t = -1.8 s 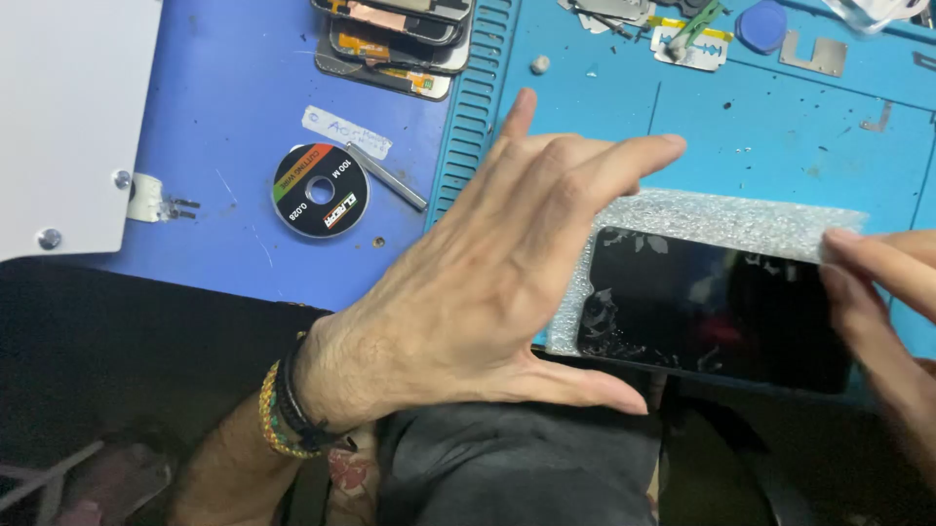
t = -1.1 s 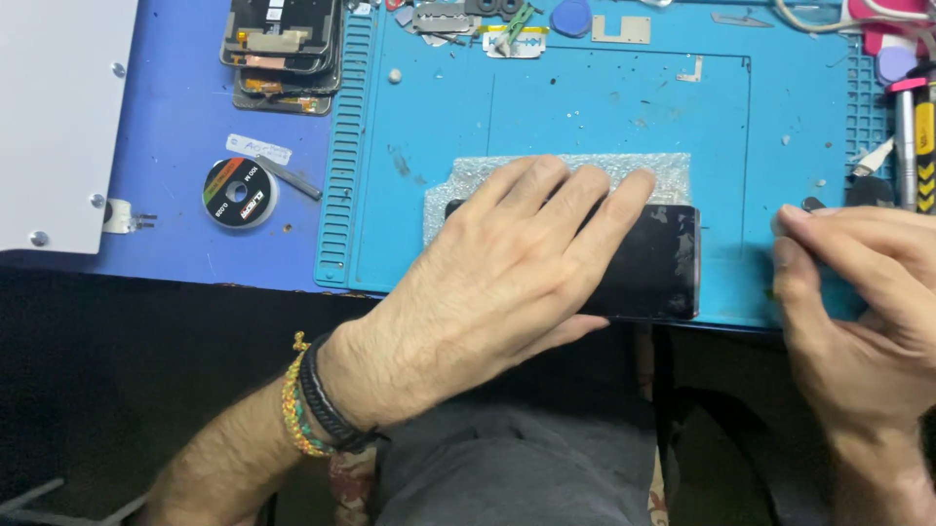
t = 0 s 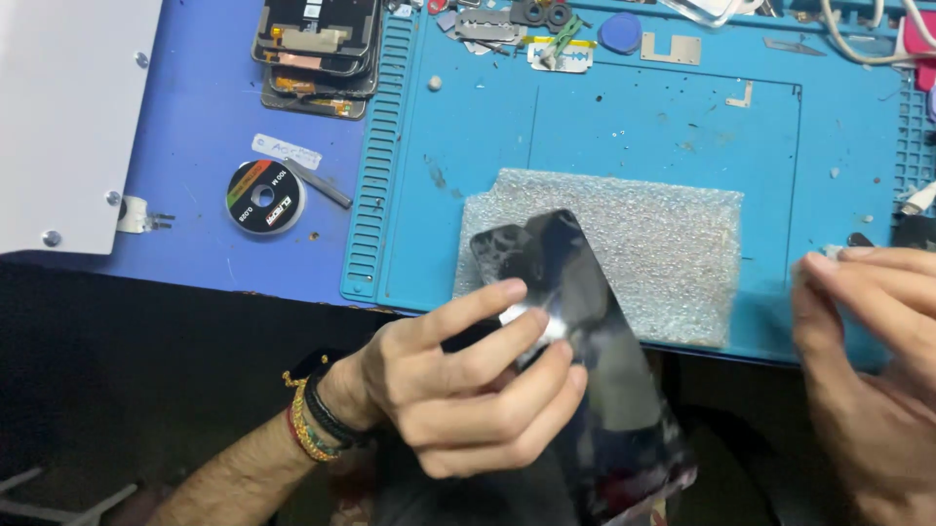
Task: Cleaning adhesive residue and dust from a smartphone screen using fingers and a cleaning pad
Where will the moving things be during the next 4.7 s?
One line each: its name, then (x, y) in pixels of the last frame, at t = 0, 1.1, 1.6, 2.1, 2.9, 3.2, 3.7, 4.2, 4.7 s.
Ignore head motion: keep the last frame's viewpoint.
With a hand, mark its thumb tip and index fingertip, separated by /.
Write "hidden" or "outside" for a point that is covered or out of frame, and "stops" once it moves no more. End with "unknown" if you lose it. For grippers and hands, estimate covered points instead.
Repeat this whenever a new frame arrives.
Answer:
black smartphone screen: (582, 373) (539, 299) (535, 309) (538, 308) stops
small whitish wad of adhesive: hidden (587, 226) (588, 211) (577, 190) (586, 195) (587, 205) (588, 205) (591, 198) (581, 197)
left hand: (560, 377)/(577, 372) (546, 280)/(579, 266) (556, 274)/(571, 276) (551, 279)/(563, 284) (561, 283)/(578, 276) (551, 293)/(583, 276) (561, 283)/(582, 279) stops
right hand: (802, 273)/(815, 254) (593, 320)/(608, 230) (631, 328)/(673, 208) (582, 282)/(598, 194) (597, 278)/(600, 203) (604, 285)/(601, 212) (602, 283)/(601, 213) (597, 278)/(603, 207) (596, 292)/(598, 210)

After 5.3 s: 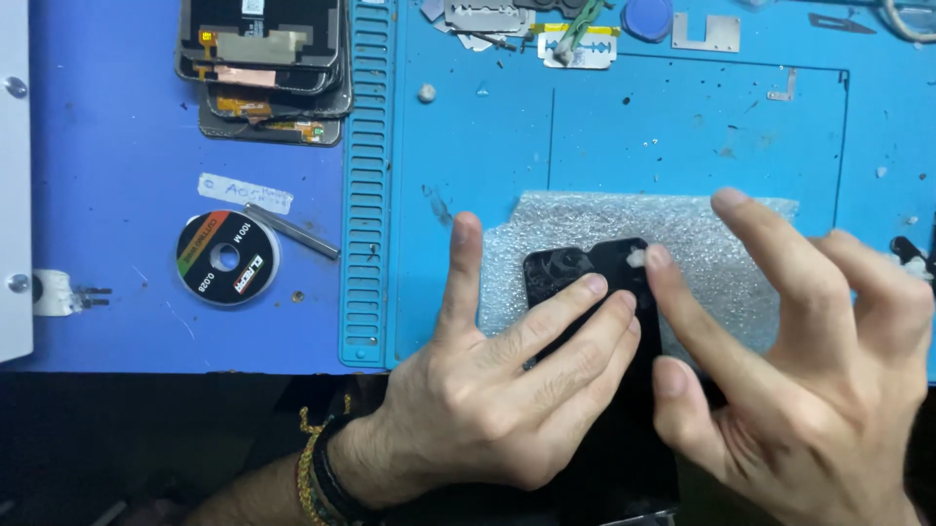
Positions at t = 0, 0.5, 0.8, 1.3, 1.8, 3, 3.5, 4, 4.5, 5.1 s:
right hand: (665, 350)/(642, 254) (668, 370)/(647, 273) (657, 339)/(647, 253) (669, 349)/(644, 246) (666, 341)/(649, 251) (674, 331)/(655, 256) (669, 339)/(656, 246) (665, 342)/(649, 242) (669, 344)/(656, 254) (652, 324)/(650, 232)

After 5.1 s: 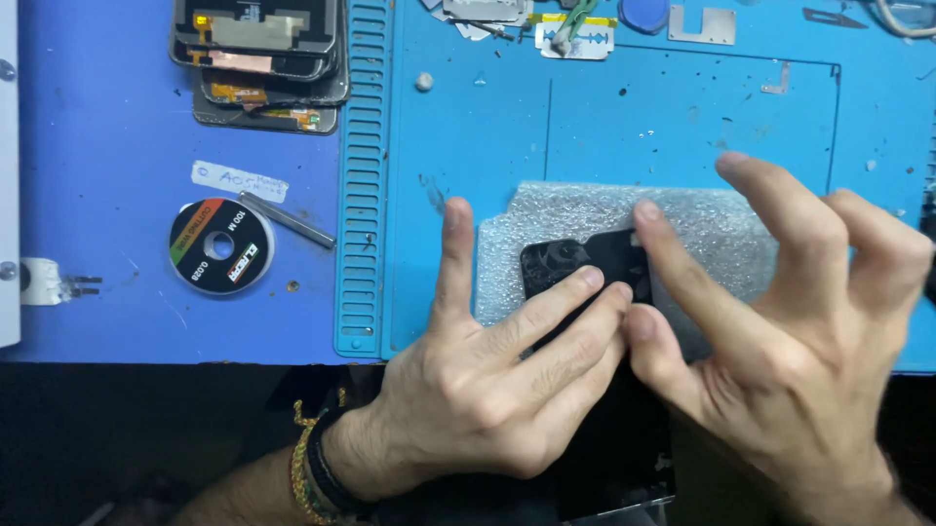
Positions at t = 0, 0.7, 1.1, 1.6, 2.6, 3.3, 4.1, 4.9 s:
small whitish wad of adhesive: (636, 238) (642, 253) (642, 251) (637, 255) hidden (647, 239) (665, 282) (642, 262)
left hand: (624, 348)/(617, 344) (616, 349)/(621, 331) (625, 350)/(622, 339) (619, 348)/(622, 336) (620, 352)/(632, 327) (623, 348)/(620, 341) (624, 345)/(630, 332) (622, 351)/(625, 333)
right hand: (647, 320)/(645, 231) (665, 330)/(646, 240) (658, 340)/(651, 243) (659, 335)/(642, 248) (669, 333)/(639, 255) (654, 328)/(631, 253) (683, 269)/(679, 265) (657, 328)/(648, 259)

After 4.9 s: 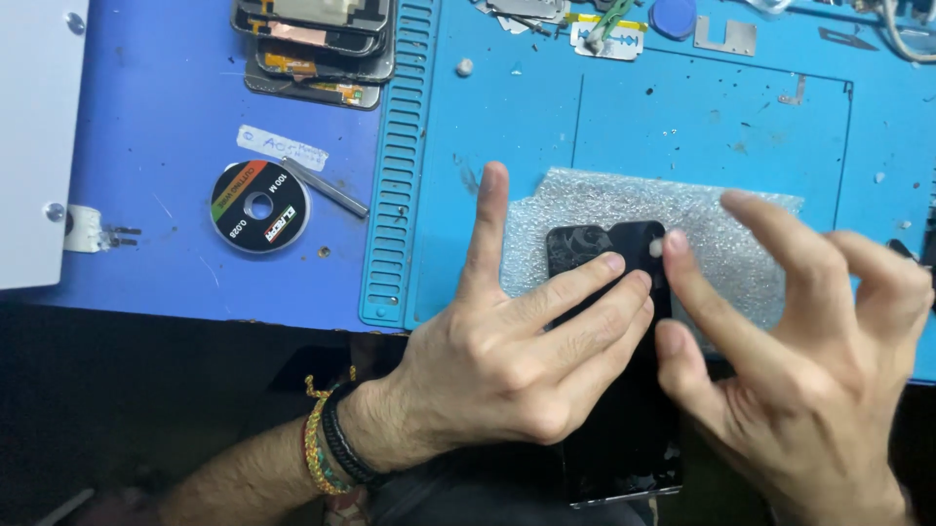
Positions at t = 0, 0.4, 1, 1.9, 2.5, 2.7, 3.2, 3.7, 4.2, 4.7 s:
small whitish wad of adhesive: (657, 248) (646, 245) (653, 248) (643, 228) (654, 248) (654, 242) (658, 249) (657, 246) (656, 244) hidden
right hand: (670, 309)/(663, 245) (666, 305)/(656, 244) (681, 304)/(657, 240) (669, 282)/(653, 222) (676, 310)/(659, 246) (676, 306)/(659, 247) (725, 292)/(710, 244) (671, 293)/(648, 229) (691, 298)/(657, 223) (688, 300)/(646, 229)

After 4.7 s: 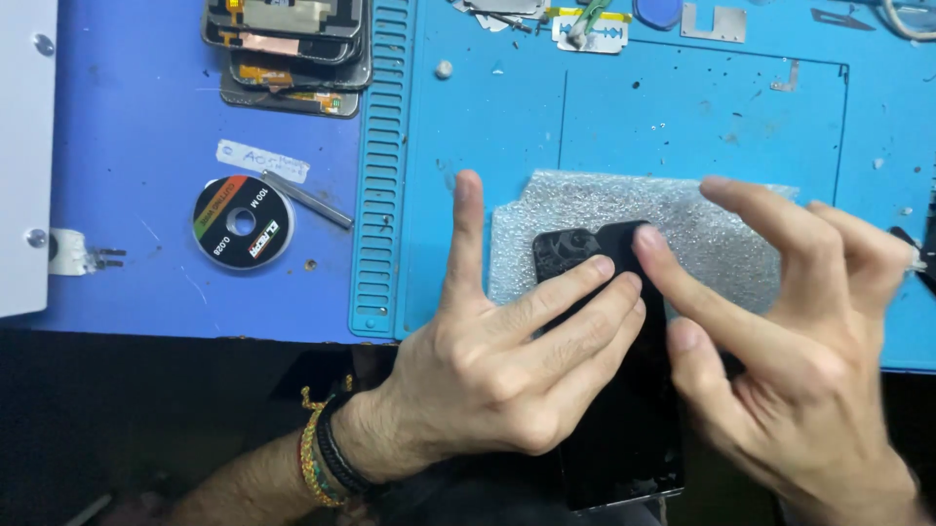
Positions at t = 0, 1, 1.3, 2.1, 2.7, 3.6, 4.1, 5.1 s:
black smartphone screen: (608, 362) (611, 365) (612, 366) (611, 381) (608, 371) (611, 374) (612, 375) (605, 381)
small whitish wad of adhesive: hidden hidden hidden (651, 281) (643, 257) (647, 273) (647, 272) (640, 270)
left hand: (629, 329)/(637, 310) (629, 324)/(632, 318) (636, 331)/(642, 312) (634, 325)/(634, 318) (634, 325)/(634, 318) (632, 323)/(637, 318) (631, 318)/(629, 318) (623, 316)/(619, 318)
right hand: (677, 306)/(634, 234) (672, 310)/(636, 242) (678, 318)/(643, 247) (683, 337)/(658, 273) (672, 326)/(653, 251) (673, 349)/(657, 269) (675, 363)/(657, 266) (661, 345)/(648, 248)

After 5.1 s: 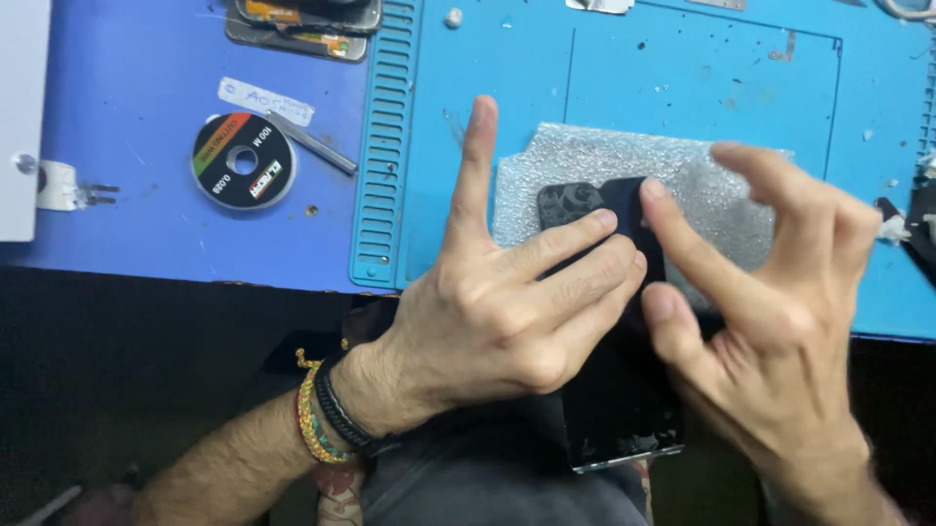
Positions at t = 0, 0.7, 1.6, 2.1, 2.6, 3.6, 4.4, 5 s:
small whitish wad of adhesive: (645, 224) (655, 242) (644, 228) (654, 236) (652, 243) (649, 223) (652, 234) (651, 206)
right hand: (665, 292)/(654, 202) (671, 325)/(663, 238) (668, 314)/(659, 231) (679, 299)/(660, 226) (665, 313)/(660, 232) (665, 296)/(658, 212) (671, 305)/(661, 227) (652, 277)/(659, 200)

